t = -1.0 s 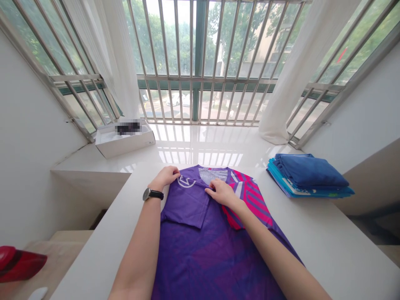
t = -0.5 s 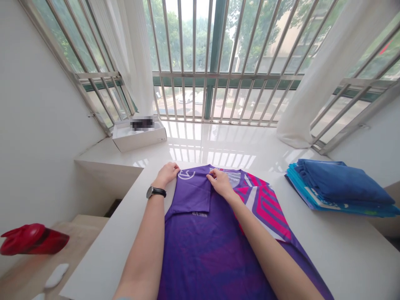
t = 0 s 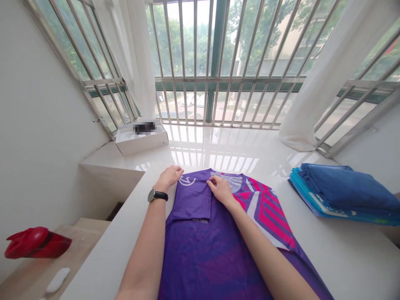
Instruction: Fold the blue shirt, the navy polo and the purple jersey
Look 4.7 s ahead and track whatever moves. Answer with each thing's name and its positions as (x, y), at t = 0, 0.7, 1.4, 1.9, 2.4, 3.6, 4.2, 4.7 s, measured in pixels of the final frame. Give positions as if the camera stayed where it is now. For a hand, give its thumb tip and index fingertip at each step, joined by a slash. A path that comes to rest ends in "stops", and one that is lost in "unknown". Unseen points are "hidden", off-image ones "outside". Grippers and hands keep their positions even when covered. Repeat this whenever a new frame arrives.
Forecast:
purple jersey with pink patterned sleeve: (226, 240) (225, 236) (225, 235) (224, 233) (223, 235) (233, 257) (227, 239) (227, 237)
left hand: (182, 172)/(181, 175) (182, 176)/(182, 172) (174, 175)/(179, 171) (185, 181)/(186, 181) (188, 185)/(186, 184) (237, 196)/(233, 190) (257, 210)/(250, 204) (252, 200)/(243, 191)
right hand: (208, 181)/(208, 183) (208, 182)/(207, 183) (208, 182)/(207, 183) (204, 185)/(204, 183) (204, 187)/(204, 184) (272, 197)/(269, 196) (266, 198)/(263, 194) (267, 198)/(263, 195)

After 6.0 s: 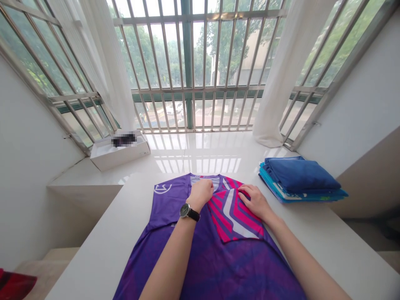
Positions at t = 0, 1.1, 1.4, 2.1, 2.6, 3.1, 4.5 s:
left hand: (210, 188)/(211, 190) (214, 197)/(214, 198) (215, 192)/(215, 192) (216, 198)/(218, 193) (215, 197)/(217, 194) (216, 195)/(218, 187) (216, 191)/(219, 186)
right hand: (240, 193)/(237, 191) (240, 193)/(238, 191) (241, 192)/(239, 189) (239, 187)/(238, 188) (242, 186)/(241, 187) (243, 186)/(243, 189) (249, 184)/(249, 187)

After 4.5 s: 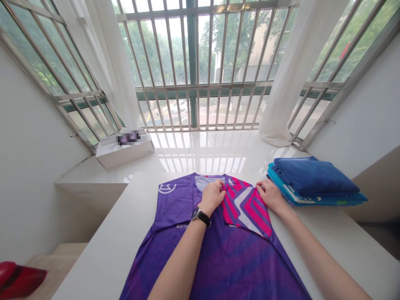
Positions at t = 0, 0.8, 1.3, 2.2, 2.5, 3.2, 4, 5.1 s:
purple jersey with pink patterned sleeve: (211, 242) (211, 239) (210, 238) (211, 244) (211, 249) (212, 259) (213, 242) (214, 266)
left hand: (223, 191)/(225, 187) (244, 204)/(238, 188) (245, 203)/(237, 188) (243, 203)/(234, 186) (255, 210)/(250, 192) (240, 205)/(240, 192) (194, 192)/(189, 179) outside
right hand: (257, 185)/(256, 187) (243, 198)/(239, 188) (245, 206)/(248, 192) (262, 196)/(255, 187) (261, 197)/(255, 191) (261, 197)/(256, 190) (227, 192)/(232, 179) (161, 215)/(157, 213)

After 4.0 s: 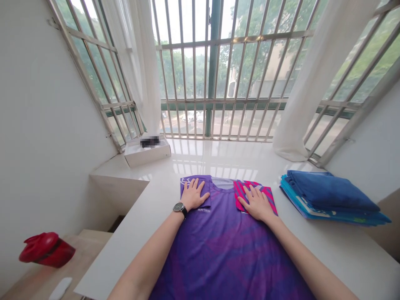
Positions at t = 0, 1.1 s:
purple jersey with pink patterned sleeve: (225, 243) (227, 259)
left hand: (209, 194)/(204, 182) outside
right hand: (240, 198)/(245, 187) (181, 208)/(177, 207)

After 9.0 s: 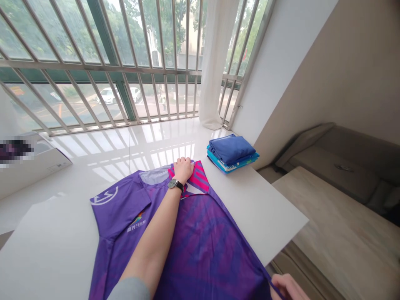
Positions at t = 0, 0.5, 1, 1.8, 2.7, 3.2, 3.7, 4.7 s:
purple jersey with pink patterned sleeve: (175, 243) (170, 243) (173, 238) (170, 233) (167, 235) (169, 227) (171, 227) (176, 225)
left hand: (193, 164)/(189, 163) (193, 164)/(189, 162) (188, 165)/(186, 164) (172, 171)/(170, 171) (170, 175)/(169, 173) (166, 178)/(167, 173) (168, 175)/(169, 170) (168, 166)/(165, 162)

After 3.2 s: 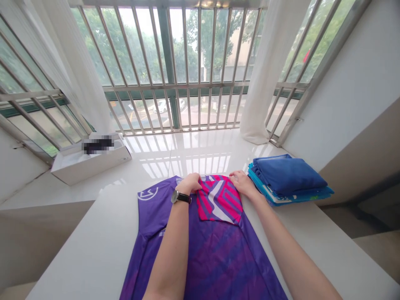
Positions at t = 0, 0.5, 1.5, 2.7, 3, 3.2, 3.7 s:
left hand: (199, 189)/(201, 184) (201, 187)/(202, 182) (205, 180)/(202, 175) (169, 208)/(162, 193) unknown
right hand: (230, 176)/(229, 176) (233, 176)/(232, 179) (220, 200)/(222, 185) (215, 198)/(218, 184) stops

